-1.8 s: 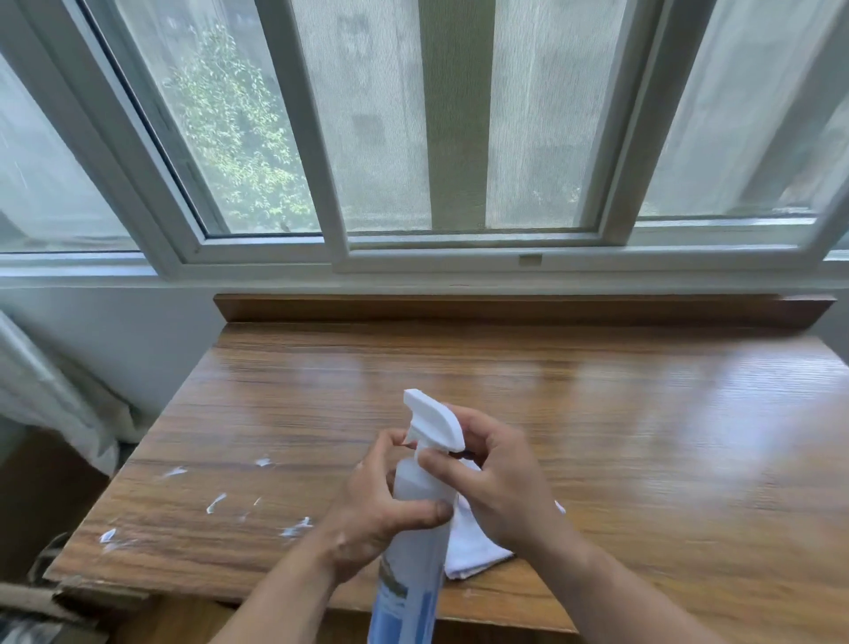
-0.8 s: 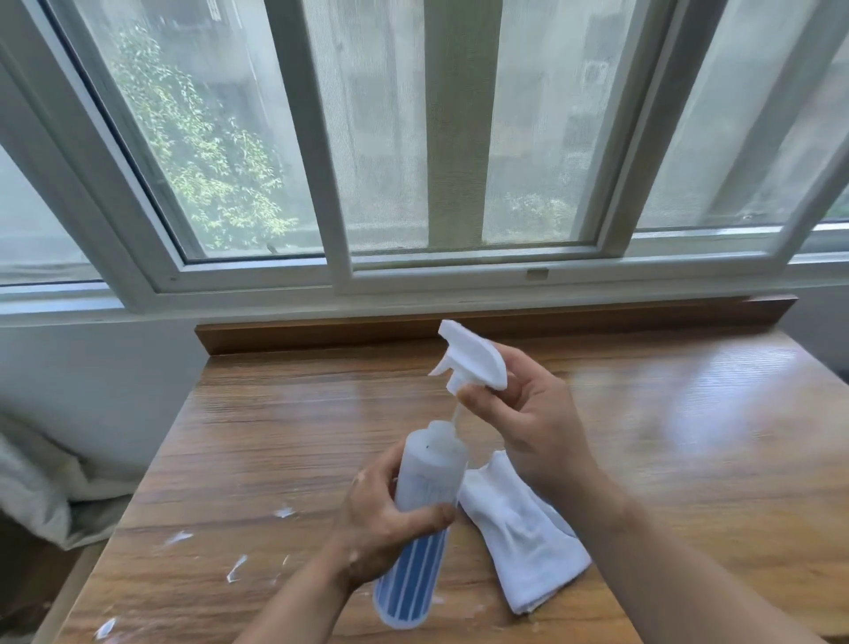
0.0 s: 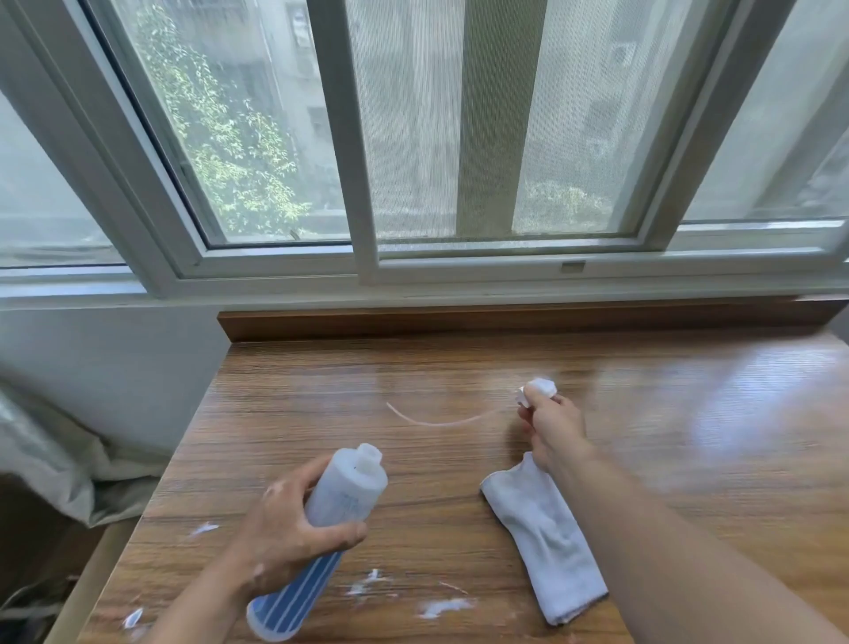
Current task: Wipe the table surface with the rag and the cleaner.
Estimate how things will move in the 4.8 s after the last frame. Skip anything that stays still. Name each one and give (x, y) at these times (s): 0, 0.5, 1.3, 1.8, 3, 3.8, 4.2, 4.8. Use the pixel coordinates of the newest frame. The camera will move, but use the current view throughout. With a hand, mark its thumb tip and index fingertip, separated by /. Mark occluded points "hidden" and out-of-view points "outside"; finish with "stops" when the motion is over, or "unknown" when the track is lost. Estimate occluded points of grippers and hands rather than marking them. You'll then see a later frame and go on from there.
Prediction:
translucent cleaner bottle with blue label: (318, 542) (343, 592) outside outside outside outside outside outside
left hand: (368, 543)/(363, 471) (393, 592)/(391, 519) outside/(394, 598) outside/(388, 579) outside/(381, 581) outside/(379, 592) outside/(377, 589) outside/(376, 588)
right hand: (522, 389)/(527, 394) (541, 431)/(555, 415) (533, 554)/(524, 500) (547, 563)/(533, 507) stops

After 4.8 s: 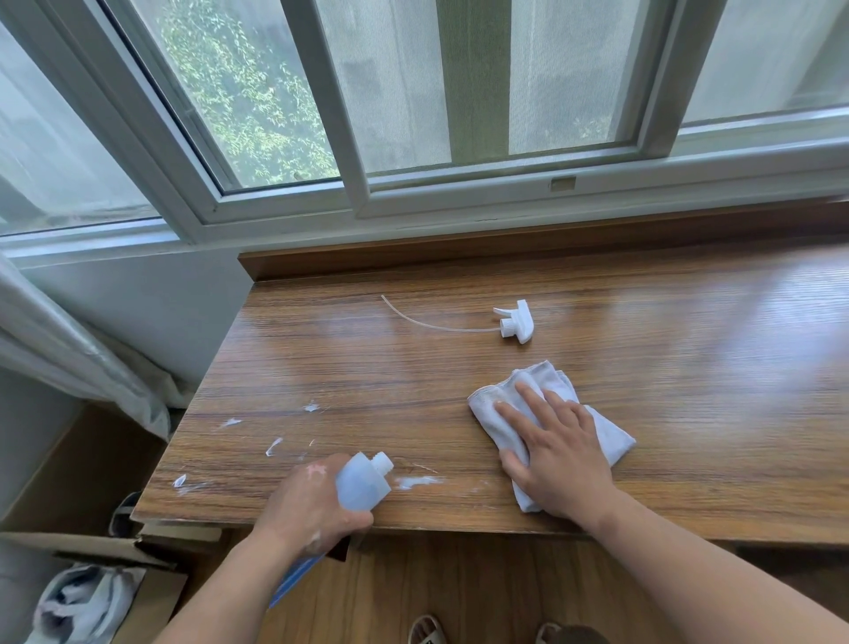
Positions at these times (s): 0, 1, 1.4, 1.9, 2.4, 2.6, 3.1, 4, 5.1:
translucent cleaner bottle with blue label: (332, 520) (249, 505) (235, 506) (235, 517) (215, 522) (222, 532) (168, 521) (169, 507) (179, 502)
white folded rag: (547, 432) (425, 454) (439, 441) (513, 458) (391, 433) (501, 446) (518, 449) stops
left hand: (373, 516)/(357, 463) (300, 496)/(303, 436) (267, 504)/(299, 443) (284, 518)/(281, 462) (250, 523)/(275, 461) (264, 528)/(280, 466) (217, 500)/(215, 466) (213, 486)/(206, 451) (214, 491)/(214, 450)
right hand: (507, 453)/(503, 410) (380, 446)/(399, 417) (402, 434)/(417, 408) (468, 448)/(488, 420) (365, 436)/(373, 407) (468, 439)/(481, 411) (487, 447)/(494, 413) (487, 443)/(493, 408) (483, 440)/(494, 411)

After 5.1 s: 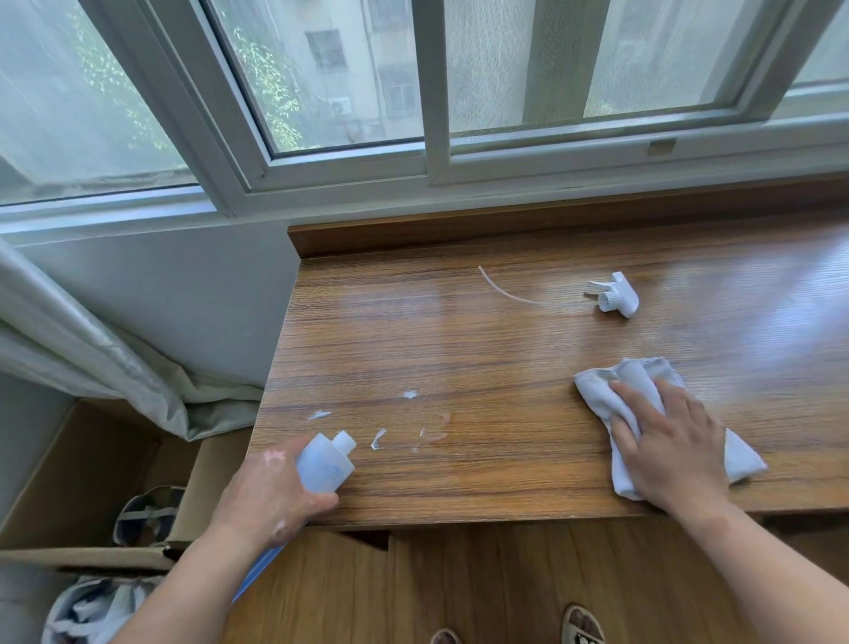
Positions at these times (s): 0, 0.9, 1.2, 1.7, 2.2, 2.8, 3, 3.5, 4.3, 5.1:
translucent cleaner bottle with blue label: (295, 507) (295, 503) (295, 498) (294, 501) (280, 516) (284, 535) (283, 532) (324, 484) (345, 418) (172, 469)
white folded rag: (659, 426) (659, 426) (659, 426) (659, 426) (522, 446) (413, 366) (428, 408) (468, 432) (565, 345) (376, 436)
left hand: (334, 492)/(318, 446) (329, 495)/(316, 446) (326, 494)/(315, 448) (330, 492)/(312, 454) (338, 485)/(318, 439) (332, 529)/(316, 462) (339, 517)/(322, 454) (373, 476)/(357, 417) (380, 422)/(364, 352) (220, 465)/(228, 400)
right hand: (620, 419)/(622, 388) (619, 420)/(623, 387) (619, 420)/(622, 387) (618, 416)/(620, 386) (480, 450)/(481, 415) (383, 367)/(379, 339) (400, 415)/(395, 384) (436, 437)/(432, 402) (532, 343)/(539, 317) (345, 441)/(348, 406)

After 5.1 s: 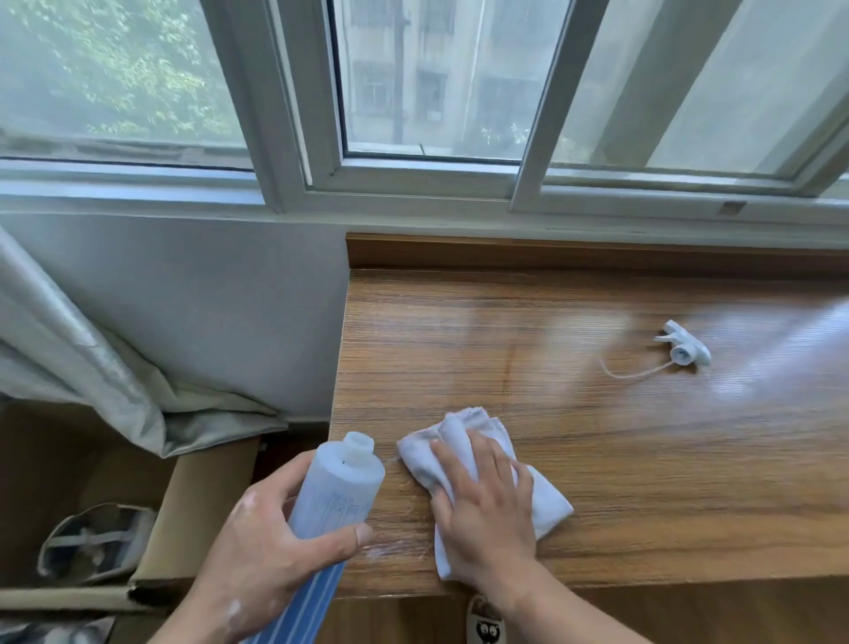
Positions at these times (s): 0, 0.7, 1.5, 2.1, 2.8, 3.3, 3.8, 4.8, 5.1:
translucent cleaner bottle with blue label: (314, 551) (325, 557) (297, 534) (261, 563) (287, 549) (254, 567) (224, 587) (266, 488) (306, 412)
white folded rag: (479, 487) (494, 457) (471, 336) (444, 493) (422, 420) (464, 517) (381, 405) (373, 384) (381, 314)
left hand: (379, 547)/(363, 457) (386, 546)/(372, 470) (359, 516)/(339, 447) (328, 544)/(311, 475) (343, 525)/(321, 466) (311, 544)/(296, 481) (279, 565)/(271, 494) (314, 465)/(301, 419) (345, 391)/(331, 358)
right hand: (440, 491)/(437, 449) (461, 466)/(457, 429) (444, 334)/(439, 310) (417, 520)/(395, 477) (399, 445)/(377, 415) (426, 531)/(418, 483) (347, 409)/(344, 378) (340, 386)/(335, 358) (353, 314)/(348, 294)

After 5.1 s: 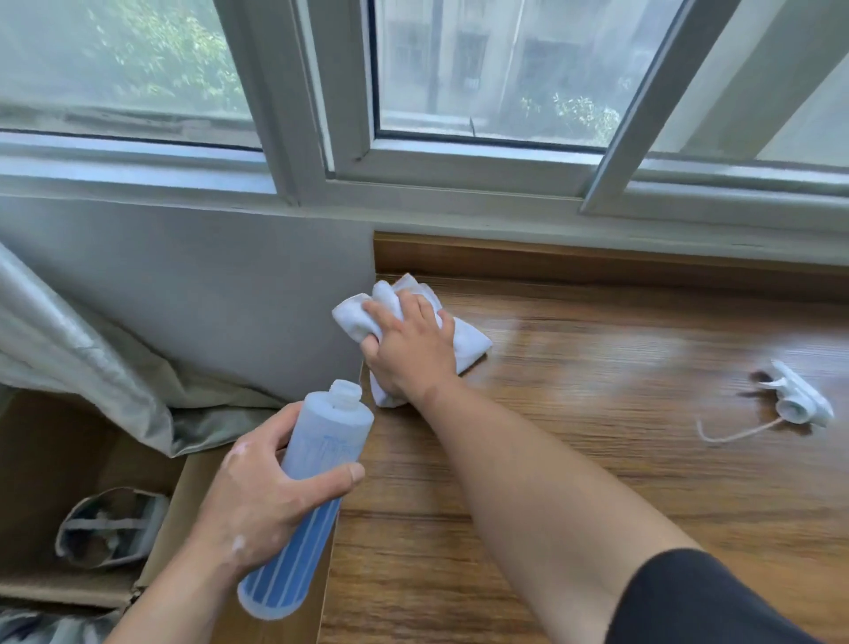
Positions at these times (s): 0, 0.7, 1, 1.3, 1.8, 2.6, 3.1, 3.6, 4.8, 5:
translucent cleaner bottle with blue label: (306, 501) (339, 559) outside outside (654, 591) (721, 524) (633, 479) (628, 474) (625, 472) (662, 462)
white trigger spray head with tube: (797, 397) (797, 397) (797, 397) (797, 397) (797, 397) (791, 395) (825, 370) outside (766, 356) (734, 369)
white folded rag: (409, 337) (621, 445) (503, 582) (540, 598) (714, 567) (761, 569) stops
left hand: (358, 477)/(343, 414) (411, 552)/(390, 450) outside/(412, 537) outside/(474, 552) (758, 617)/(668, 463) (796, 537)/(726, 429) (696, 496)/(656, 405) (691, 501)/(646, 407) (678, 485)/(661, 403) (723, 480)/(712, 403)
right hand: (375, 335)/(370, 309) (579, 427)/(580, 395) (446, 588)/(452, 520) (479, 588)/(494, 524) (649, 552)/(657, 496) (809, 443)/(784, 389) (835, 411)/(821, 379) outside (788, 409)/(767, 371) (749, 425)/(732, 384)

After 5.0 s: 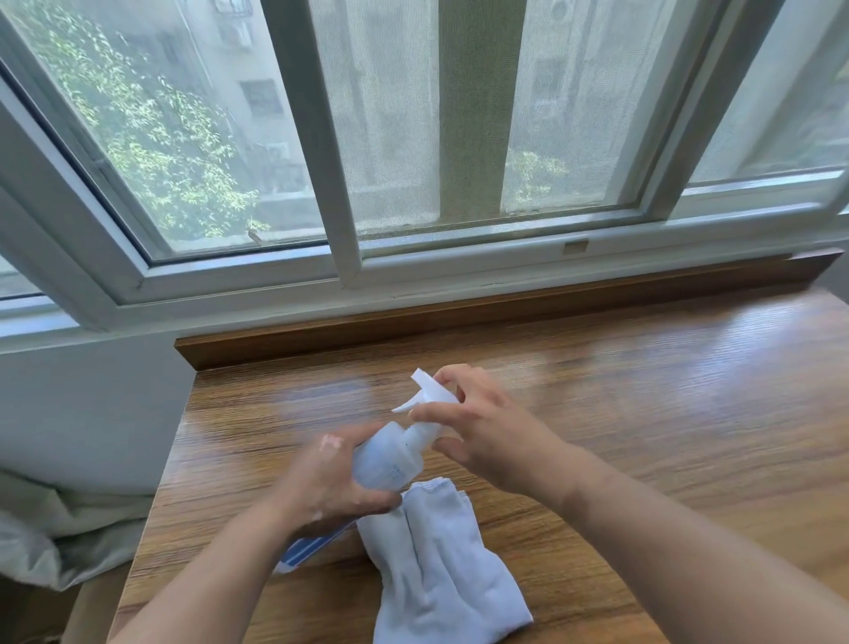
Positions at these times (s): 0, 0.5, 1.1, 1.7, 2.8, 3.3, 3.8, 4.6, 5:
translucent cleaner bottle with blue label: (352, 494) (359, 480) (364, 473) (368, 486) (380, 479) (391, 488) (399, 504) stops
white trigger spray head with tube: (432, 398) (423, 389) (438, 385) (439, 386) (428, 359) (423, 363) (433, 374) (436, 377) (443, 378)
left hand: (401, 497)/(406, 433) (405, 488)/(406, 424) (411, 478)/(404, 409) (419, 485)/(421, 423) (441, 451)/(414, 403) (447, 464)/(421, 412) (436, 482)/(429, 426) (442, 491)/(430, 440) (447, 490)/(430, 439)
right hand: (437, 444)/(412, 414) (425, 439)/(396, 401) (425, 412)/(440, 372) (417, 425)/(414, 404) (423, 399)/(413, 381) (422, 402)/(412, 375) (427, 415)/(418, 391) (439, 417)/(426, 395) (438, 408)/(430, 389)

